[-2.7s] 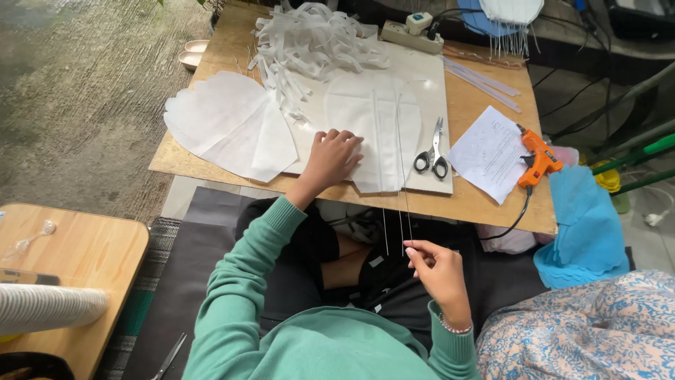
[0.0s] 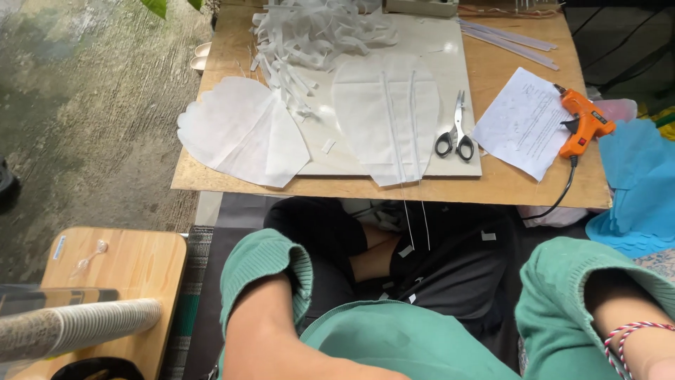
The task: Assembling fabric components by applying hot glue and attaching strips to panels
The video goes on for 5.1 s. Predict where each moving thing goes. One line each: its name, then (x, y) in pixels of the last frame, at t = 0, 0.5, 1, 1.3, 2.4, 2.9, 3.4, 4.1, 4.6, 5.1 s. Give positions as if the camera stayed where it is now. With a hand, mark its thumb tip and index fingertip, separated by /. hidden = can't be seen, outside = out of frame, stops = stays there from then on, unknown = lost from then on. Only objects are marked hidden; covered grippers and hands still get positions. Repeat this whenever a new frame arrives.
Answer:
thin white wire: hidden hidden hidden (407, 163) (382, 161) (370, 160) (374, 171) (378, 177) (371, 167) (366, 158)

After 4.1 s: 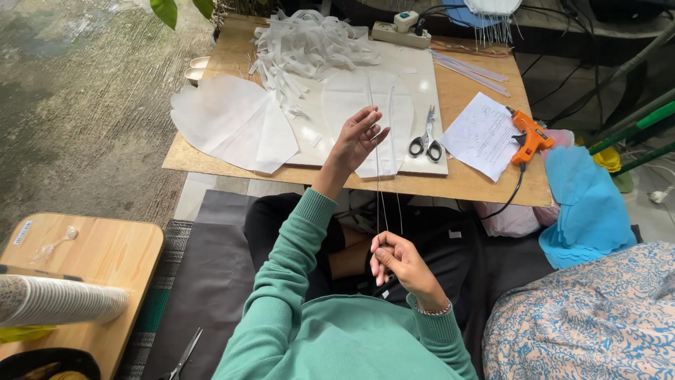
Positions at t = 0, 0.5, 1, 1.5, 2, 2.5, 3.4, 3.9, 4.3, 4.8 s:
thin white wire: (378, 172) (370, 164) (366, 158) (366, 139) (365, 149) (369, 152) (370, 164) (370, 167) (363, 168) (359, 164)
left hand: (374, 113)/(378, 107) (369, 125)/(367, 114) (362, 117)/(360, 108) (358, 103)/(357, 97) (358, 95)/(358, 88) (359, 87)/(360, 80) (355, 80)/(350, 74) (348, 119)/(347, 103) (355, 139)/(350, 120) (354, 141)/(352, 123)
right hand: (377, 248)/(371, 247) (382, 222)/(377, 214) (373, 200)/(376, 189) (378, 211)/(373, 199) (373, 222)/(370, 212) (376, 226)/(373, 217) (378, 238)/(373, 229) (379, 209)/(376, 197) (369, 202)/(368, 192) (363, 202)/(365, 192)

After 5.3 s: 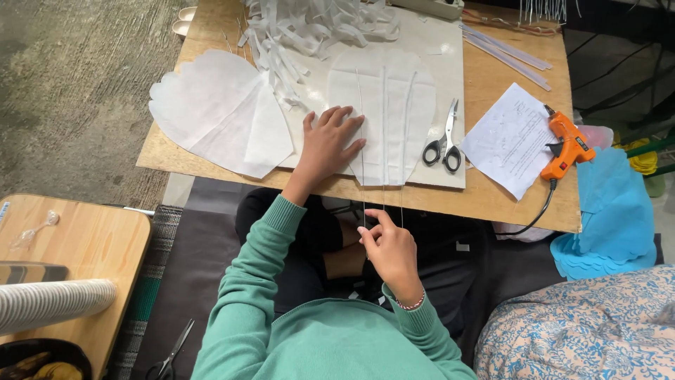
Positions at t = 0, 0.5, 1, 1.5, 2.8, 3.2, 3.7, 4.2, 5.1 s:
thin white wire: (363, 169) (365, 155) (362, 158) (380, 157) (372, 176) (376, 174) (391, 165) (392, 168) (370, 158)
left hand: (362, 141)/(362, 119) (356, 118)/(349, 97) (344, 83)/(347, 67) (369, 85)/(367, 77) (346, 59)/(344, 47) (354, 71)/(357, 55) (383, 122)/(380, 111) (386, 102)/(384, 95) (356, 123)/(360, 112)
right hand: (363, 229)/(366, 215) (373, 228)/(373, 214) (378, 251)/(377, 236) (388, 264)/(386, 251) (388, 271)/(384, 259) (392, 272)/(388, 260) (396, 266)/(393, 254) (394, 259)/(390, 248) (372, 227)/(371, 214)

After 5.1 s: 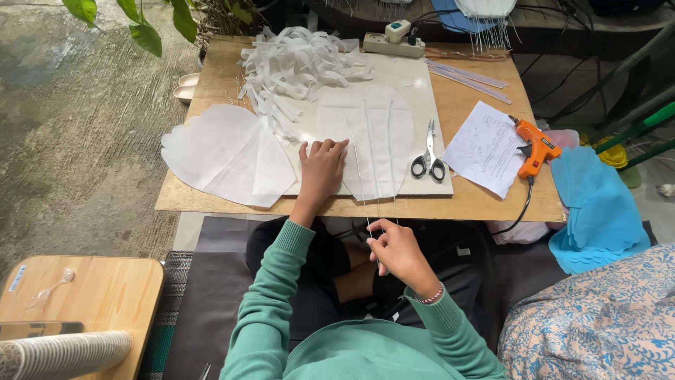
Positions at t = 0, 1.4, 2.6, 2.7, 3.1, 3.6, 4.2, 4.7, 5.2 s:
left hand: (344, 154)/(346, 145) (352, 166)/(349, 149) (351, 166)/(349, 142) (352, 166)/(349, 145) (353, 171)/(350, 151) stops
right hand: (371, 243)/(368, 233) (360, 243)/(358, 233) (358, 236)/(359, 239) (359, 236)/(359, 239) (358, 236)/(358, 240) (357, 237)/(359, 242) (400, 218)/(404, 223) (480, 190)/(492, 191) (525, 150)/(549, 162)

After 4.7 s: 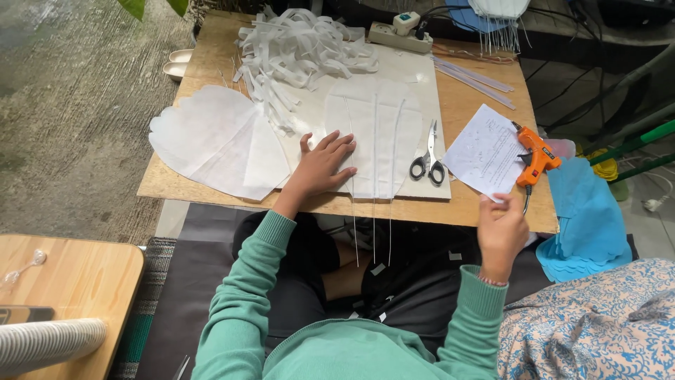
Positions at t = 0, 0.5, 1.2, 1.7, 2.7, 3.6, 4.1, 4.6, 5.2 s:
orange hot glue gun: (537, 155) (538, 150) (581, 119) (429, 73) (382, 86) stops
right hand: (482, 197)/(494, 198) (527, 158)/(549, 172) (559, 141)/(569, 124) (424, 93)/(435, 73) (380, 101)/(389, 88) stops

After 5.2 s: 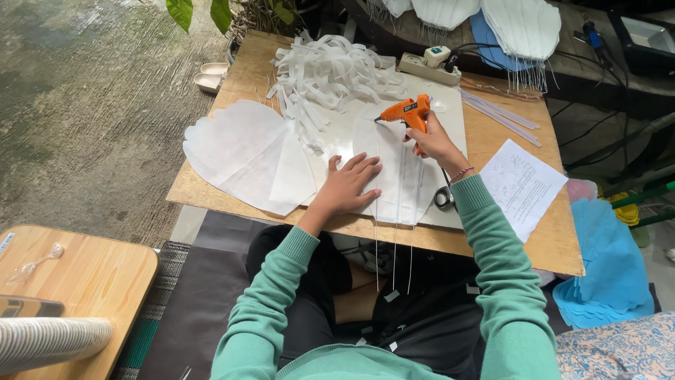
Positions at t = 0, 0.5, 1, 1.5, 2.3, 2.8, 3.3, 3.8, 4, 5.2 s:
orange hot glue gun: (411, 115) (407, 112) (413, 108) (425, 114) (552, 191) (540, 193) (540, 204) stops
left hand: (380, 191)/(379, 170) (381, 190)/(380, 170) (380, 191)/(379, 170) (382, 191)/(381, 167) (375, 185)/(377, 159) (356, 183)/(370, 171) (364, 180)/(369, 164) (360, 180)/(364, 159) (357, 180)/(363, 159) (361, 175)/(367, 155)
right hand: (409, 131)/(419, 115) (407, 131)/(418, 114) (411, 126)/(421, 111) (428, 117)/(429, 134) (552, 197)/(554, 220) (537, 196)/(549, 225) (498, 156)/(506, 164) (373, 77)/(368, 72) (355, 70)/(355, 69) unknown

